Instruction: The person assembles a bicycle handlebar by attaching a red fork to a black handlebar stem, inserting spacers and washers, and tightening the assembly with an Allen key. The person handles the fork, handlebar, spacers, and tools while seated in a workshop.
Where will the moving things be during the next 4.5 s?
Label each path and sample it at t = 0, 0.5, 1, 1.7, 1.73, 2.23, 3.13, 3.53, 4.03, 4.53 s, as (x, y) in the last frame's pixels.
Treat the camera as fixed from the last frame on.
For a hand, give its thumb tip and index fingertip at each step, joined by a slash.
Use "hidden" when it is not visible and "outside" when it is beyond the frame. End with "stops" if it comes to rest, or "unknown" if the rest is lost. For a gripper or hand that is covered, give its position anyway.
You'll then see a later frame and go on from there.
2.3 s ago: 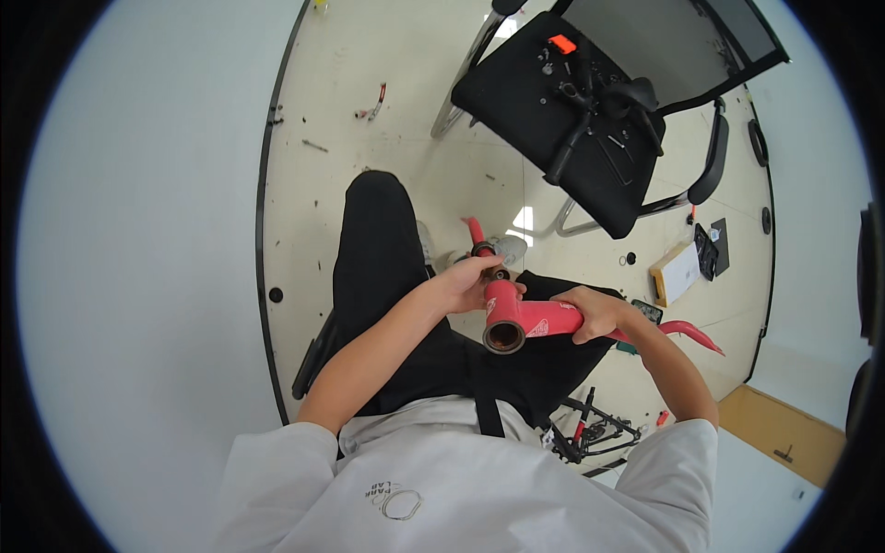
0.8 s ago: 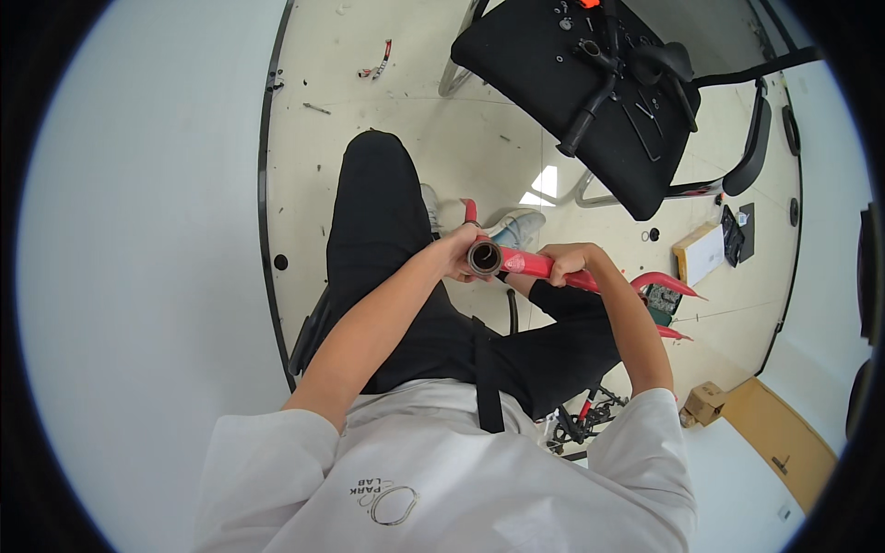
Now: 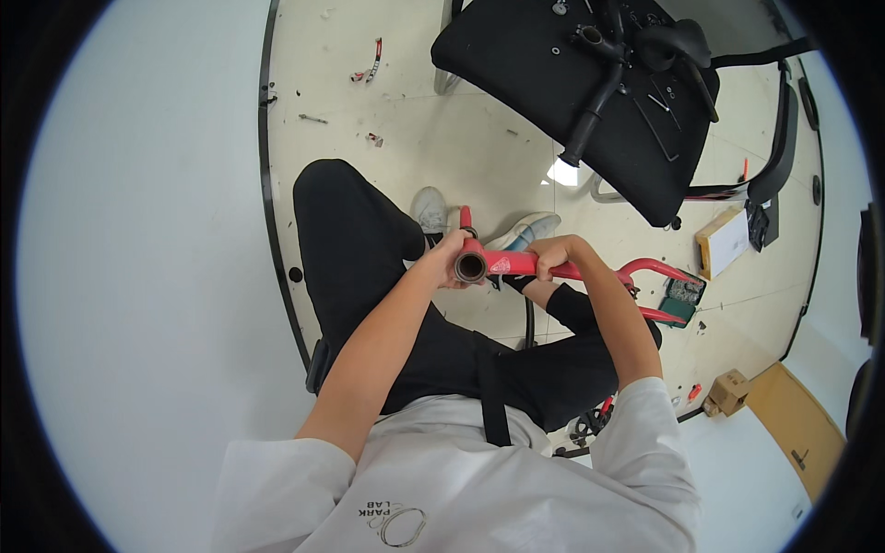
red bicycle frame: (550, 265) (535, 261) (535, 260) (536, 263) (536, 263) (532, 260) (531, 259) (530, 261) (527, 264) (539, 251)
left hand: (472, 236)/(482, 256) (455, 224)/(462, 235) (449, 225)/(455, 236) (461, 236)/(459, 242) (459, 240)/(459, 244) (440, 245)/(444, 239) (447, 247)/(452, 241) (450, 245)/(454, 242) (455, 247)/(458, 240) (464, 227)/(466, 223)
right hand: (545, 279)/(538, 274) (530, 274)/(521, 273) (532, 274)/(524, 273) (529, 276)/(516, 272) (530, 276)/(518, 272) (529, 272)/(521, 267) (529, 272)/(518, 268) (529, 272)/(517, 270) (526, 275)/(506, 270) (495, 259)/(489, 238)

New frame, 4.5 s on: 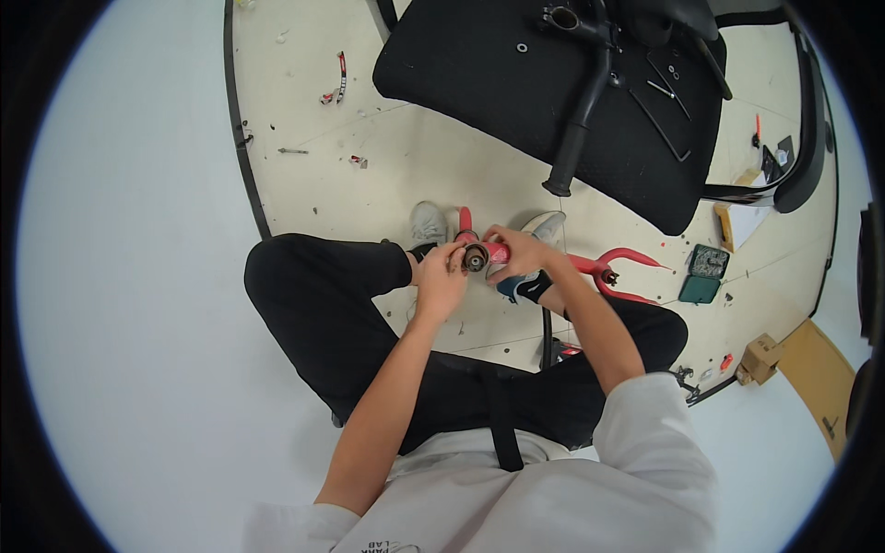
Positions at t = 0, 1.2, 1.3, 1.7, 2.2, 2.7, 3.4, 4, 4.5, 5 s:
red bicycle frame: (546, 261) (570, 290) (575, 300) (536, 298) (566, 317) (593, 331) (582, 324) (608, 359) (556, 320) (627, 305)
red bicycle fork: (466, 228) (482, 210) (470, 209) (405, 233) (437, 239) (485, 255) (473, 262) (504, 284) (457, 287) (377, 286)
black headset spacer ring: hidden (507, 250) (502, 268) (454, 323) (514, 367) (557, 385) (543, 359) (578, 358) (528, 358) (414, 346)
left hand: (461, 250)/(463, 244) (482, 235)/(482, 241) (471, 250)/(462, 252) (416, 307)/(396, 294) (483, 349)/(431, 326) (534, 370)/(482, 339) (514, 343)/(474, 324) (550, 352)/(521, 342) (494, 354)/(466, 342) (375, 334)/(369, 332)
right hand: (501, 272)/(493, 249) (537, 302)/(541, 283) (537, 312)/(540, 293) (501, 324)/(498, 301) (522, 334)/(534, 308) (548, 340)/(566, 312) (541, 340)/(551, 308) (612, 386)/(646, 369) (547, 349)/(574, 334) (496, 388)/(530, 327)

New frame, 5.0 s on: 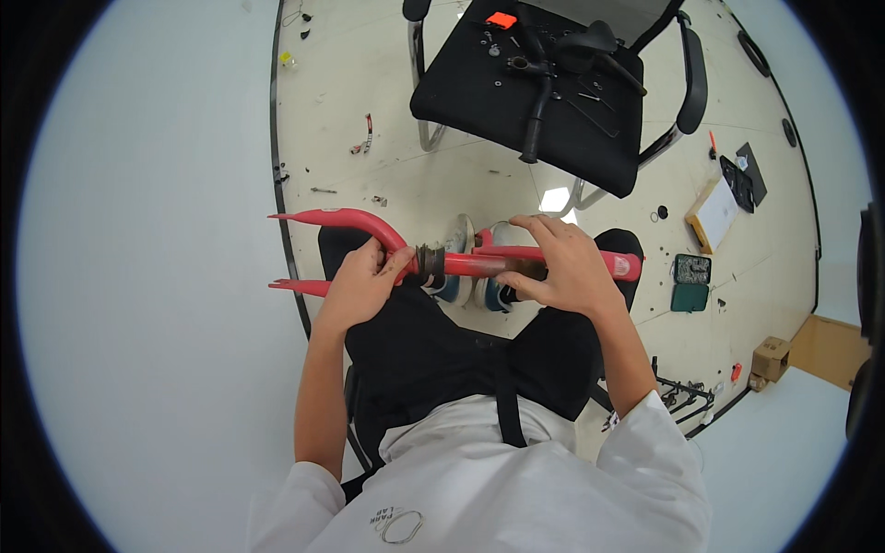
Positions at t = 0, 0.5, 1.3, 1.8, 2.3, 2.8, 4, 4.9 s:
red bicycle fork: (401, 256) (376, 250) (451, 241) (455, 251) (473, 252) (489, 245) stops
black headset spacer ring: (436, 261) (498, 251) (632, 258) (598, 257) (569, 248) (533, 247) (541, 254) (544, 257)
left hand: (406, 250)/(399, 260) (382, 240)/(376, 253) (447, 230)/(443, 244) (448, 236)/(453, 256) (469, 232)/(477, 257) (502, 238)/(493, 252) (508, 259)/(498, 253) (510, 259)/(498, 256)
right hand: (503, 278)/(520, 226) (492, 271)/(495, 237) (644, 264)/(629, 239) (604, 272)/(601, 227) (566, 265)/(565, 217) (524, 256)/(523, 226) (523, 268)/(525, 230) (522, 274)/(517, 241)

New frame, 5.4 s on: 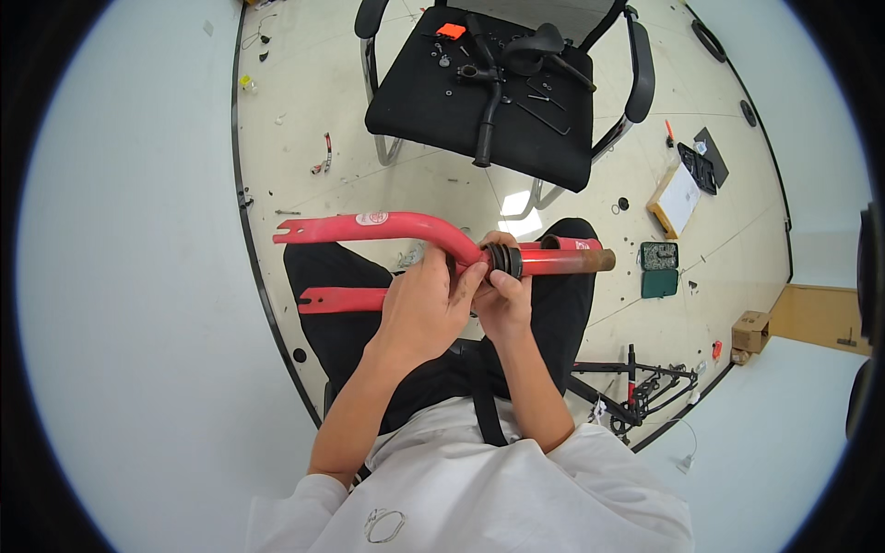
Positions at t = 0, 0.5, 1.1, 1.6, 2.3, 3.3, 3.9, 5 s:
red bicycle frame: (564, 245) (564, 245) (564, 245) (561, 251) (468, 254) (460, 244) (419, 237) (431, 241)
red bicycle fork: (456, 259) (470, 265) (428, 247) (414, 246) (376, 247) (395, 227) (360, 212) (371, 223)
black handlebar with stem: (494, 77) (494, 77) (494, 77) (494, 77) (494, 77) (494, 77) (494, 77) (518, 85)
black headset spacer ring: (513, 261) (521, 273) (459, 247) (446, 250) (414, 250) hidden hidden hidden
left hand: (476, 269)/(461, 259) (487, 272)/(473, 260) (443, 253)/(425, 246) (437, 254)/(413, 248) (401, 255)/(378, 260) (431, 236)/(393, 241) (388, 219)/(364, 224) (403, 227)/(373, 231)
right hand: (491, 271)/(490, 237) (494, 257)/(497, 249) (577, 299)/(571, 290) (567, 270)/(579, 236) (483, 277)/(495, 244) (506, 274)/(514, 249) (501, 167)/(505, 167) (494, 84)/(512, 86)

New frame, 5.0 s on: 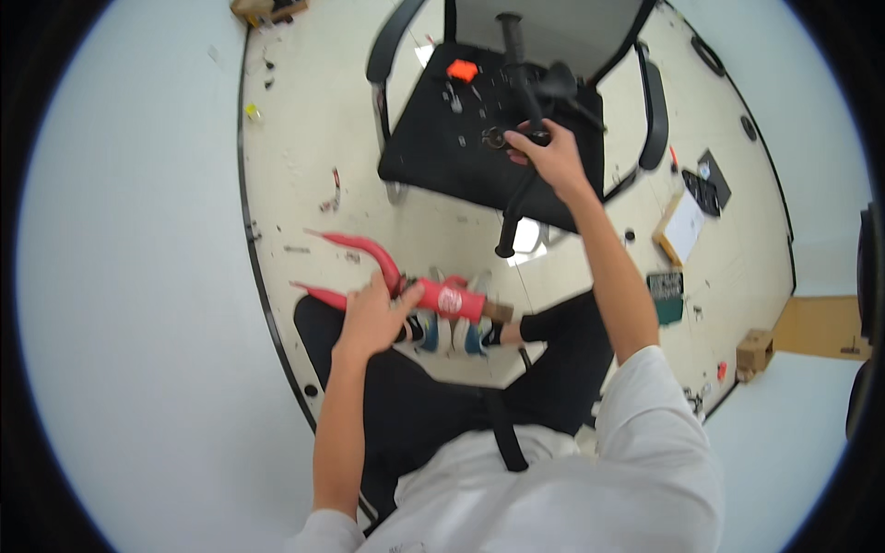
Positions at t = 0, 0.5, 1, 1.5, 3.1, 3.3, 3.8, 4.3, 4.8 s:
red bicycle frame: (448, 300) (487, 309) (496, 307) (496, 306) (486, 279) (468, 272) (412, 271) (455, 304) (486, 313)
red bicycle fork: (389, 282) (424, 285) (430, 296) (429, 295) (419, 280) (404, 271) (362, 258) (405, 261) (491, 245)
black handlebar with stem: (534, 135) (578, 325) (579, 315) (567, 311) (547, 276) (529, 274) (459, 283) (498, 340) (503, 362)
left hand: (422, 288)/(390, 288) (465, 302)/(424, 299) (472, 309)/(430, 307) (472, 308)/(431, 305) (466, 290)/(422, 293) (448, 279)/(407, 284) (402, 250)/(371, 263) (446, 279)/(413, 269) (511, 278)/(496, 256)
right hand: (511, 137)/(528, 138) (561, 323)/(574, 325) (564, 311)/(580, 311) (552, 304)/(574, 307) (531, 259)/(545, 266) (551, 255)/(533, 252) (482, 302)/(481, 276) (501, 357)/(510, 340) (487, 373)/(504, 361)

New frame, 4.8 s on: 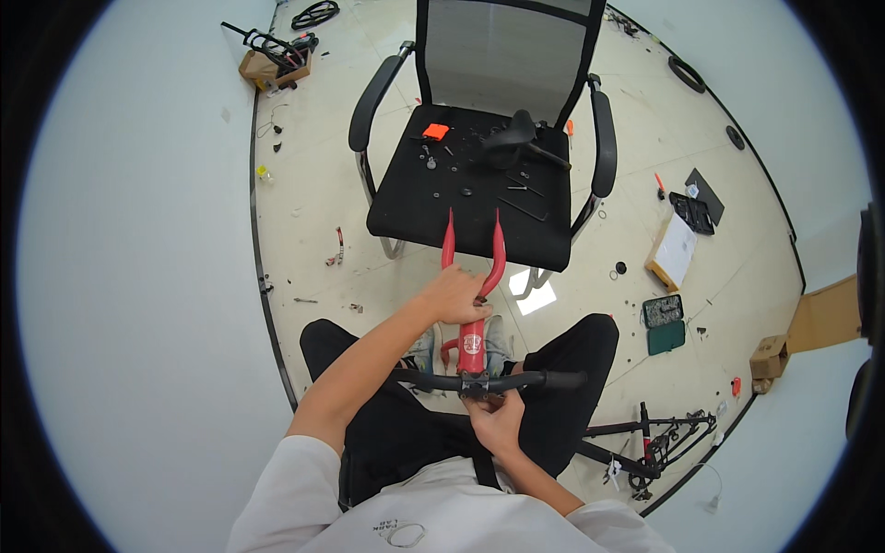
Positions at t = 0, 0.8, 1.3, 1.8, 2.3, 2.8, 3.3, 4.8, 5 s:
red bicycle frame: (472, 347) (464, 318) (466, 336) (467, 346) (466, 343) (470, 325) stops
black handlebar with stem: (480, 384) (471, 366) (470, 379) (469, 384) (466, 377) (469, 365) stops
round black top cap: (467, 192) (467, 192) (467, 192) (467, 192) (465, 189) (513, 310) (472, 417) (472, 371) (473, 374)
left hand: (485, 309)/(471, 291) (483, 383)/(471, 342) (482, 392)/(471, 358) (483, 408)/(475, 372) (471, 400)/(466, 365) (445, 379)/(445, 365) (466, 402)/(467, 393) (470, 354)/(466, 347) (468, 363)/(462, 355)
right hand: (464, 395)/(480, 383) (490, 418)/(493, 406) (529, 154)/(533, 168) (523, 181)/(523, 180) (464, 199)/(466, 192) (523, 320)/(517, 306) (480, 404)/(474, 395) (485, 355)/(491, 349) (486, 366)/(491, 364)

